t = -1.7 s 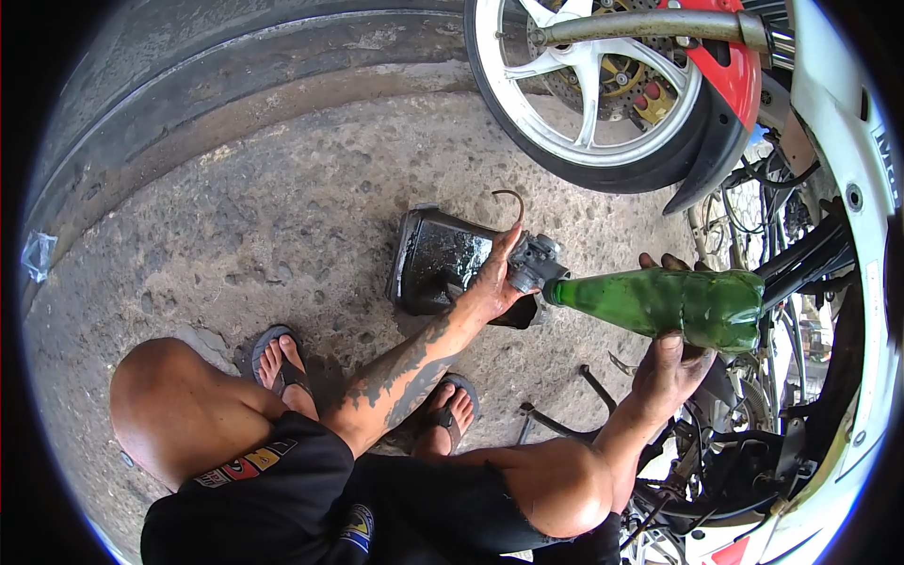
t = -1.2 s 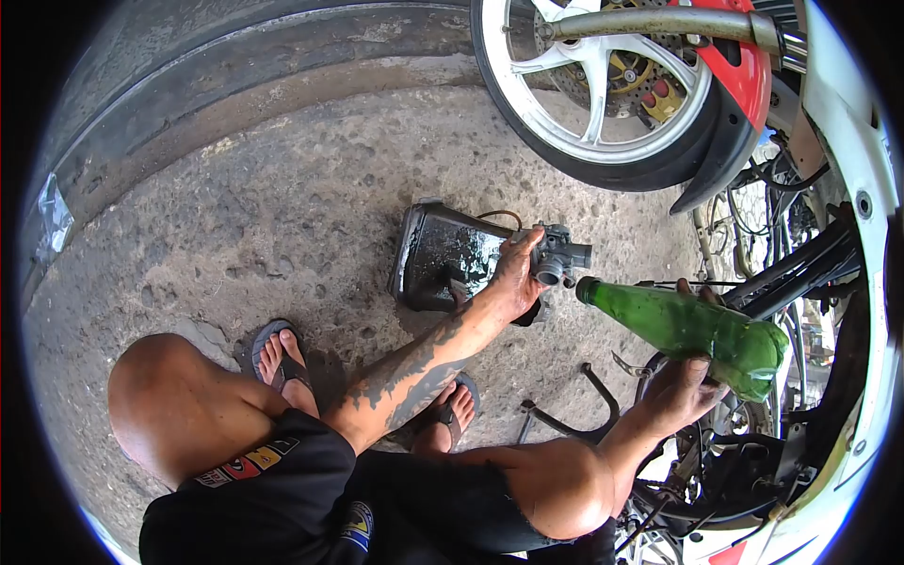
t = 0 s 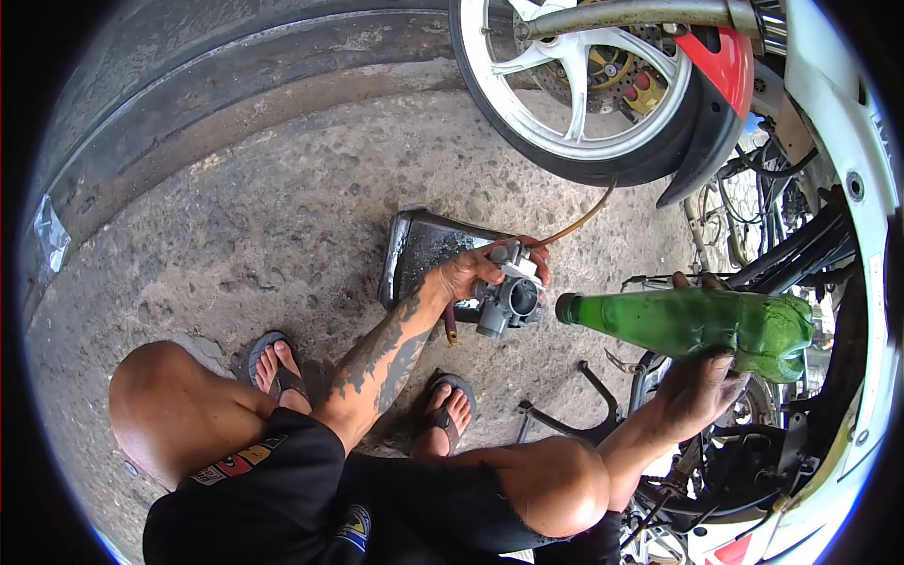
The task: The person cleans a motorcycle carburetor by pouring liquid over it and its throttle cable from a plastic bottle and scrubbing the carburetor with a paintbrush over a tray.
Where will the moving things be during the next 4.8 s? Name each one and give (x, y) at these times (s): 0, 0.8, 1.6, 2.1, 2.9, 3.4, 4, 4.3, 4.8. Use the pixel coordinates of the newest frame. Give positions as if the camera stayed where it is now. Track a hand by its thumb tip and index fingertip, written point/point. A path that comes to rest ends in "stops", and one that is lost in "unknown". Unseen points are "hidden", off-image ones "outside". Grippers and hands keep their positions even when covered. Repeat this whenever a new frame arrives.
grey metal carburetor with attached hose: hidden hidden (515, 283) (523, 277) (546, 276) (526, 275) (500, 269) (500, 266) (507, 266)
green plastic bottle: (692, 325) (686, 304) (683, 294) (669, 301) (711, 298) (706, 293) (681, 301) (678, 304) (685, 317)
right hand: (725, 353)/(749, 292) (691, 336)/(686, 263) (698, 317)/(708, 267) (658, 317)/(688, 282) (735, 314)/(756, 280) (736, 316)/(747, 273) (698, 314)/(719, 284) (696, 319)/(717, 284) (711, 341)/(723, 295)

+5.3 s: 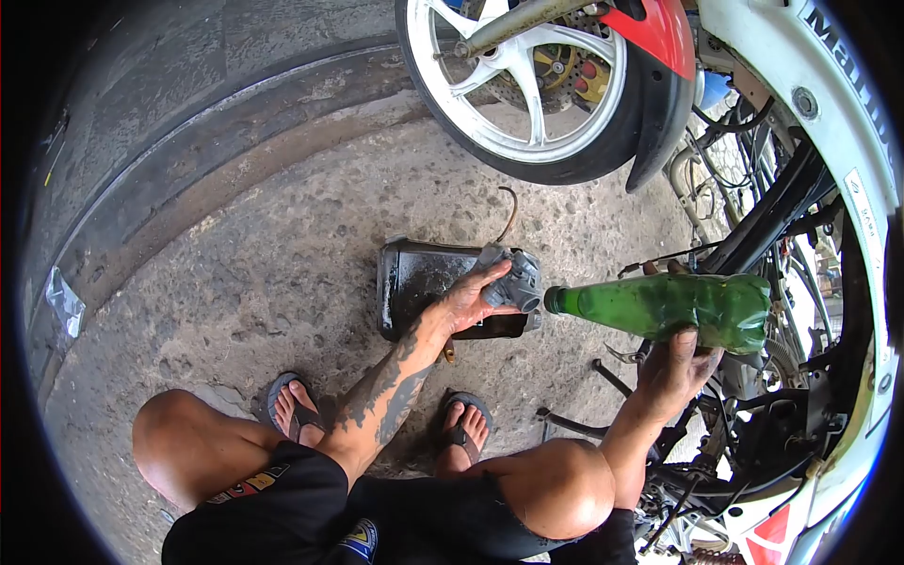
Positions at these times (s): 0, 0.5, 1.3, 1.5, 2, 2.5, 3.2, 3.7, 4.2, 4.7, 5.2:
grey metal carburetor with attached hose: (510, 278) (515, 265) (519, 280) (522, 276) (518, 285) (514, 286) (501, 281) (488, 266) (496, 264) (492, 257) (497, 257)
green plastic bottle: (667, 307) (668, 300) (639, 279) (633, 287) (634, 262) (672, 250) (687, 265) (660, 313) (625, 343) (565, 353) (565, 349)
left hand: (501, 257)/(523, 263) (533, 287)/(508, 246) (535, 320)/(509, 226) (533, 315)/(509, 219) (528, 323)/(513, 226) (524, 316)/(518, 233) (493, 267)/(524, 268) (476, 248)/(526, 263) (469, 243)/(515, 260) (508, 245)/(483, 236) (516, 276)/(475, 221)
right hand: (687, 328)/(710, 272) (682, 317)/(711, 263) (617, 300)/(664, 249) (606, 317)/(657, 258) (611, 284)/(647, 239) (679, 254)/(702, 230) (682, 272)/(699, 250) (657, 327)/(669, 293) (636, 363)/(646, 331) (592, 374)/(589, 354) (596, 366)/(584, 354)

